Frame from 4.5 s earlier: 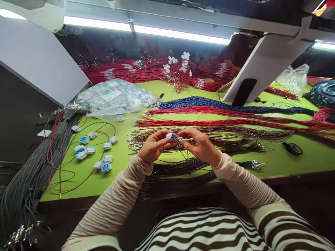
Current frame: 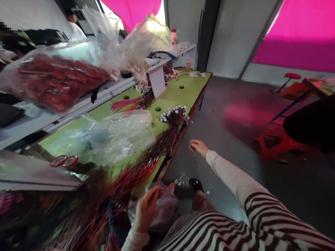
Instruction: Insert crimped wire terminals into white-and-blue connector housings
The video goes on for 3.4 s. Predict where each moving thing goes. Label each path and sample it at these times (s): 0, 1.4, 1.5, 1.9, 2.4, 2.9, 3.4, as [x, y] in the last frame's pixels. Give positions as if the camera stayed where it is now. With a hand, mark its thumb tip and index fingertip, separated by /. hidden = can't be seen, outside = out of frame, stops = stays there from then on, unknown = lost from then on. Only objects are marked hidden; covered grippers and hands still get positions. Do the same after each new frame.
left hand: [157, 193]/[160, 188] [184, 116]/[182, 115] [184, 116]/[181, 115] [182, 116]/[179, 115] [180, 115]/[177, 115] stops
right hand: [191, 145]/[188, 143] [185, 117]/[184, 116] [186, 117]/[184, 116] [185, 115]/[183, 114] [184, 114]/[181, 113] [182, 114]/[180, 114] [181, 115]/[180, 115]

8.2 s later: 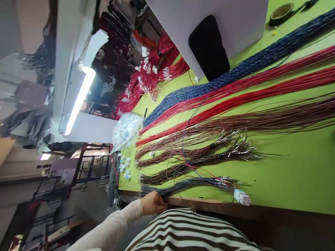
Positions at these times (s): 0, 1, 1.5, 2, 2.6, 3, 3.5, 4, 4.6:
white-and-blue connector housing: hidden [120, 165] [129, 159] [121, 162] [128, 172] [124, 172] [124, 174] [126, 174] [130, 173]
black crimped wire: hidden hidden hidden hidden hidden [143, 186] [132, 182] [134, 179] [136, 173]
left hand: [165, 209]/[162, 214] [118, 176]/[122, 172] [131, 158]/[131, 155] [117, 166]/[121, 159] [123, 172]/[129, 166] [120, 174]/[126, 167] [124, 177]/[126, 168] [126, 176]/[129, 170] [132, 177]/[134, 169]

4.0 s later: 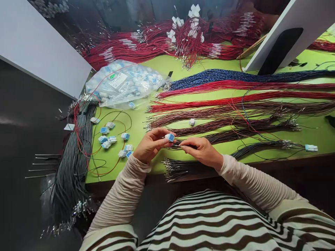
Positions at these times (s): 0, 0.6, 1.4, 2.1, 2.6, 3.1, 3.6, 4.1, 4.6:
white-and-blue connector housing: [170, 137] [178, 137] [180, 138] [179, 139] [180, 140] [179, 140] [175, 150] [177, 159] [177, 160]
black crimped wire: [180, 146] [186, 138] [187, 141] [185, 142] [186, 142] [185, 142] [181, 152] [183, 160] [184, 162]
dark brown crimped wire: hidden hidden hidden hidden hidden hidden hidden [192, 140] [185, 141]
left hand: [169, 140]/[170, 133] [180, 142]/[180, 133] [181, 143]/[180, 135] [180, 144]/[179, 135] [180, 145]/[179, 136] [179, 145]/[179, 136] [175, 153]/[175, 145] [178, 163]/[180, 155] [178, 164]/[181, 156]
right hand: [181, 148]/[178, 148] [187, 139]/[186, 141] [189, 142]/[190, 147] [187, 143]/[186, 147] [186, 143]/[184, 145] [186, 143]/[184, 144] [200, 145]/[197, 144] [193, 143]/[194, 142] [189, 143]/[186, 144]

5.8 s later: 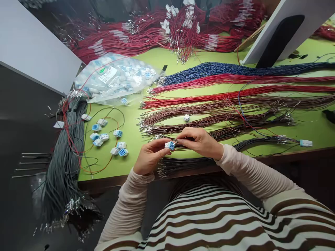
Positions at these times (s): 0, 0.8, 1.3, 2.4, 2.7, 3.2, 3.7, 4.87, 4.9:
white-and-blue connector housing: [170, 146] [171, 144] [170, 144] [171, 145] [170, 144] [171, 144] [172, 147] [179, 138] [179, 138]
dark brown crimped wire: [177, 140] [177, 142] [177, 143] [176, 145] [180, 144] [179, 145] [179, 147] hidden hidden
left hand: [171, 149]/[171, 141] [172, 149]/[171, 140] [172, 150]/[171, 140] [172, 151]/[170, 141] [171, 150]/[171, 141] [172, 149]/[171, 142] [173, 150]/[172, 144] [182, 141]/[183, 136] [181, 141]/[183, 136]
right hand: [178, 141]/[176, 142] [178, 143]/[180, 145] [177, 144]/[178, 147] [175, 147]/[175, 149] [181, 146]/[180, 147] [199, 139]/[194, 136] [206, 142]/[201, 137] [184, 107]/[180, 104] [182, 105]/[177, 102]

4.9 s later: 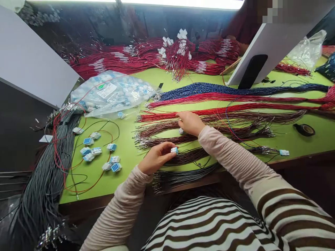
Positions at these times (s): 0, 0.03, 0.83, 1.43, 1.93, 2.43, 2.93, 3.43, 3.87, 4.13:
white-and-blue connector housing: [174, 151] [175, 150] [174, 144] [178, 148] [182, 153] [179, 147] stops
reddish-brown crimped wire: [176, 116] [175, 116] [176, 126] [162, 142] [171, 135] [185, 140] [189, 146] [186, 146] stops
left hand: [177, 153]/[178, 149] [177, 153]/[178, 149] [175, 148]/[175, 142] [183, 161]/[184, 155] [183, 159]/[184, 150] [180, 151]/[179, 143] [181, 151]/[180, 144] [180, 153]/[179, 143] stops
right hand: [179, 121]/[175, 118] [177, 119]/[173, 116] [183, 124]/[174, 126] [168, 147]/[162, 145] [174, 139]/[169, 137] [186, 142]/[184, 143] [190, 147]/[188, 149] [188, 148]/[187, 150] stops

